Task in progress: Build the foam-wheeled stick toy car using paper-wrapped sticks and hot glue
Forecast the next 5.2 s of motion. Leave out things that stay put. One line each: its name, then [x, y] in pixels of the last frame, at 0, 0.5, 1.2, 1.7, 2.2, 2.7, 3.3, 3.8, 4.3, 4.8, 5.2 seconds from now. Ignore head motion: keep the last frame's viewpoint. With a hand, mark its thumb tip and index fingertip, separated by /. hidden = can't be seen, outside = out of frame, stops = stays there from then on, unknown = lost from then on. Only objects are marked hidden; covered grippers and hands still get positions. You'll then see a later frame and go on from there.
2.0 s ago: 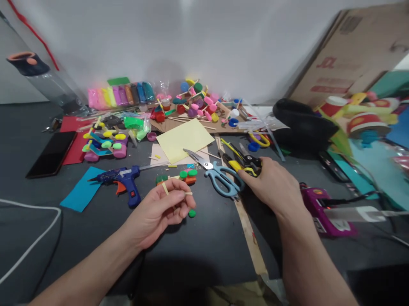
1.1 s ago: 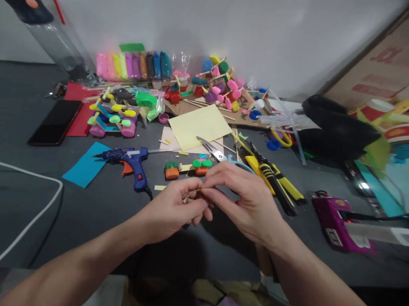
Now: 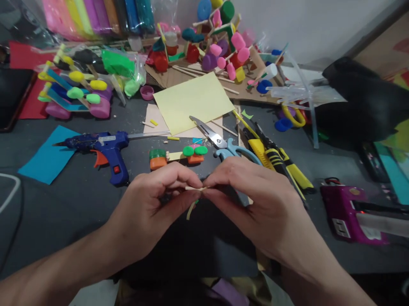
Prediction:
short wooden stick: [194, 189] [198, 185] [197, 191] [200, 193] [201, 194] [201, 193] [197, 191] stops
narrow yellow paper strip: [192, 207] [201, 178] [203, 177] [197, 178] [199, 184] [199, 182] [192, 176] [190, 179] [188, 183] [192, 174] [195, 169]
left hand: [201, 188]/[200, 192] [212, 192]/[204, 212] [204, 186]/[203, 196] [206, 189]/[200, 197] [203, 188]/[205, 197] [206, 192]/[200, 201] [205, 188]/[203, 192] [205, 188]/[202, 188] [204, 192]/[201, 192] [206, 187]/[200, 196] [208, 187]/[196, 198]
right hand: [205, 186]/[205, 197] [212, 188]/[211, 197] [204, 190]/[206, 197] [204, 187]/[207, 196] [206, 189]/[208, 197] [208, 187]/[205, 192] [207, 185]/[203, 188] [205, 186]/[203, 192] [204, 186]/[203, 194] [202, 195]/[195, 204] [206, 191]/[204, 207]

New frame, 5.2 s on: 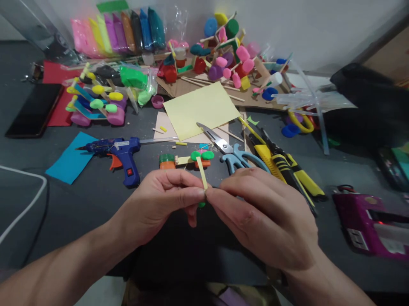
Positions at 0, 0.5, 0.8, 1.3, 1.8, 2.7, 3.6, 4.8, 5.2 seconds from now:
narrow yellow paper strip: [203, 173] [217, 185] [215, 203] [214, 196] [213, 199] [213, 195] [211, 200] [210, 195] [212, 196]
left hand: [216, 189]/[204, 200] [212, 190]/[213, 196] [213, 191]/[215, 197] [205, 190]/[212, 197] [202, 187]/[209, 195] [201, 188]/[207, 194] [205, 189]/[204, 208] [202, 193]/[205, 200] [203, 191]/[207, 200]
right hand: [213, 194]/[211, 209] [217, 192]/[216, 207] [215, 188]/[219, 195] [215, 190]/[209, 194] [214, 190]/[206, 190] [214, 192]/[206, 196] [210, 196]/[209, 203] [210, 196]/[208, 200] [211, 196]/[208, 200]

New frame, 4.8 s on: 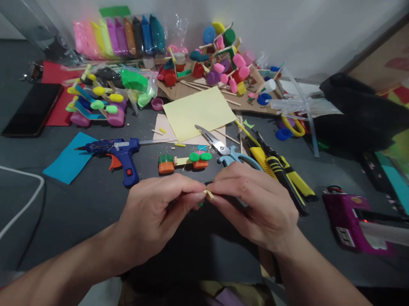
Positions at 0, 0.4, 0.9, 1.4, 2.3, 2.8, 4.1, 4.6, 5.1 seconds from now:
short wooden stick: [203, 192] [203, 192] [203, 192] [205, 193] [199, 191] [204, 193] [203, 191] [209, 209] [204, 200]
narrow yellow paper strip: [208, 194] [210, 195] [208, 197] [213, 193] [209, 189] [209, 193] [211, 181] [219, 184] [227, 177]
left hand: [201, 192]/[204, 199] [201, 190]/[206, 199] [202, 189]/[204, 202] [201, 194]/[211, 194] [203, 191]/[206, 198] [204, 192]/[206, 203] [211, 192]/[211, 195] [218, 213]/[222, 215] [210, 202]/[215, 207]
right hand: [208, 194]/[207, 198] [209, 194]/[206, 198] [209, 195]/[207, 199] [210, 192]/[213, 201] [205, 194]/[209, 197] [208, 193]/[210, 200] [214, 178]/[215, 190] [218, 175]/[222, 184] [229, 169]/[228, 176]

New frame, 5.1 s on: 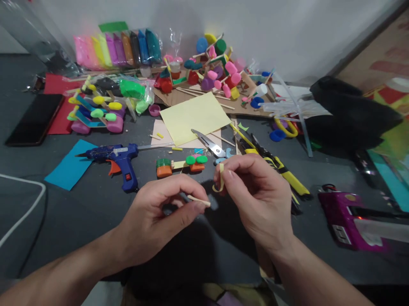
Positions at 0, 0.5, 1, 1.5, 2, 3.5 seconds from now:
short wooden stick: [199, 201] [200, 192] [192, 199] hidden hidden [170, 161]
narrow yellow paper strip: [220, 178] [207, 189] [197, 197] stops
blue hot glue gun: [118, 156] [118, 156] [118, 156] [147, 137] [196, 103] [274, 150]
left hand: [204, 202]/[209, 207] [195, 190]/[205, 192] [179, 204]/[195, 204] unknown
right hand: [221, 170]/[221, 178] [207, 179]/[201, 184] [189, 167]/[188, 166] unknown

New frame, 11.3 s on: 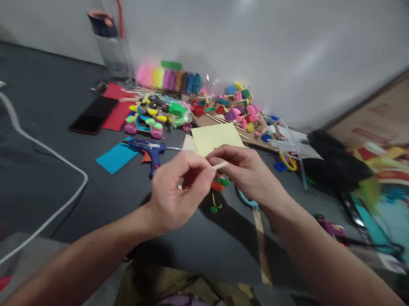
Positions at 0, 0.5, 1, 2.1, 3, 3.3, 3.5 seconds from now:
short wooden stick: [219, 166] [229, 182] [232, 187] [239, 195] [241, 197] [245, 202] [245, 204]
narrow yellow paper strip: [215, 201] [219, 200] [223, 202] [248, 193] [245, 191] [244, 190] hidden
left hand: [215, 172]/[215, 178] [221, 184]/[224, 188] [224, 189]/[225, 194] [235, 194]/[235, 198] [235, 195]/[236, 198] [239, 201]/[244, 202] [238, 205]/[246, 208]
right hand: [206, 162]/[205, 167] [222, 208]/[221, 213] [227, 208]/[222, 210] [247, 197]/[248, 202] [234, 195]/[235, 199] [242, 187]/[241, 205] [242, 188]/[242, 194]

